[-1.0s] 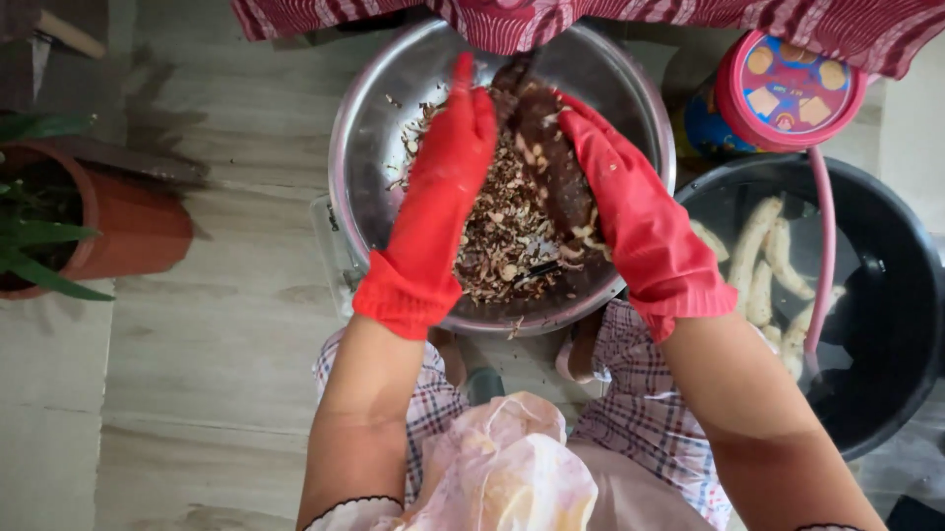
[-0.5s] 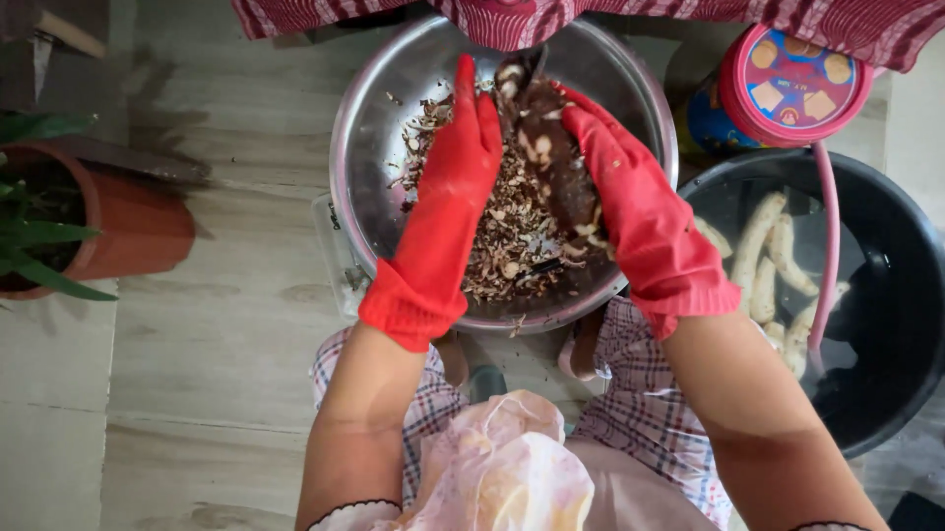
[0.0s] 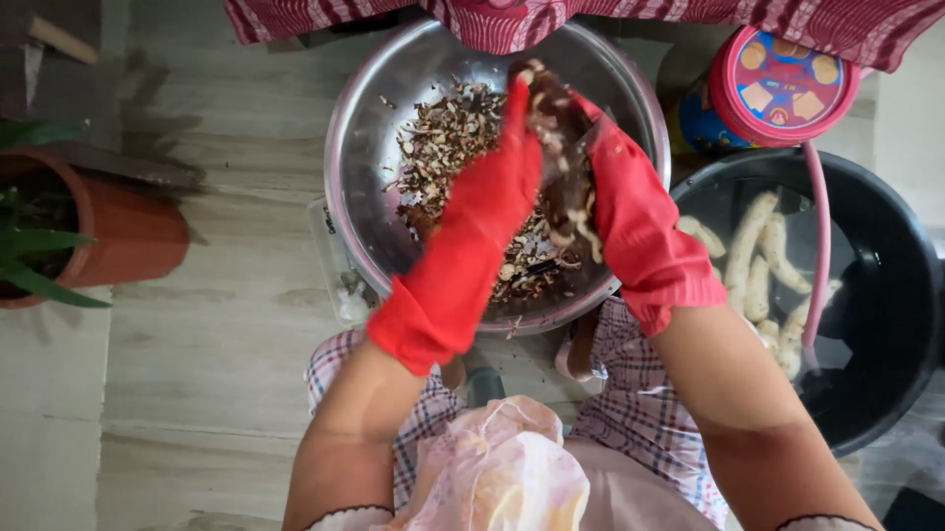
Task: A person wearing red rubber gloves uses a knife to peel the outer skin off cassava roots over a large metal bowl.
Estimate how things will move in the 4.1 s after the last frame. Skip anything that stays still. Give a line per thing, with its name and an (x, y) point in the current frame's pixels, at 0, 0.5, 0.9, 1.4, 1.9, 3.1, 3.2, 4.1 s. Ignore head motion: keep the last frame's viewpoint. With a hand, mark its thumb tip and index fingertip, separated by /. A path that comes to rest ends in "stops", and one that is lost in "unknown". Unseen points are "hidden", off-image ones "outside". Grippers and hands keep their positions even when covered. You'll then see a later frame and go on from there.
brown cassava root: (558, 150) (570, 138) (574, 139) (565, 139) (565, 138) (540, 152) (546, 153) (547, 145)
small metal knife: (561, 159) (578, 172) (584, 171) (532, 91) (562, 154) (509, 99) (526, 118) (507, 133)
left hand: (534, 146)/(504, 85) (547, 165)/(531, 106) (550, 155)/(532, 94) (498, 95)/(475, 56) (539, 147)/(523, 95) (478, 104)/(437, 58) (493, 122)/(455, 69) (495, 123)/(460, 78)
right hand: (578, 120)/(575, 105) (597, 97)/(603, 136) (603, 97)/(590, 102) (576, 95)/(534, 116) (584, 89)/(557, 102) (560, 140)/(538, 132) (577, 166)/(557, 115) (557, 137)/(545, 109)

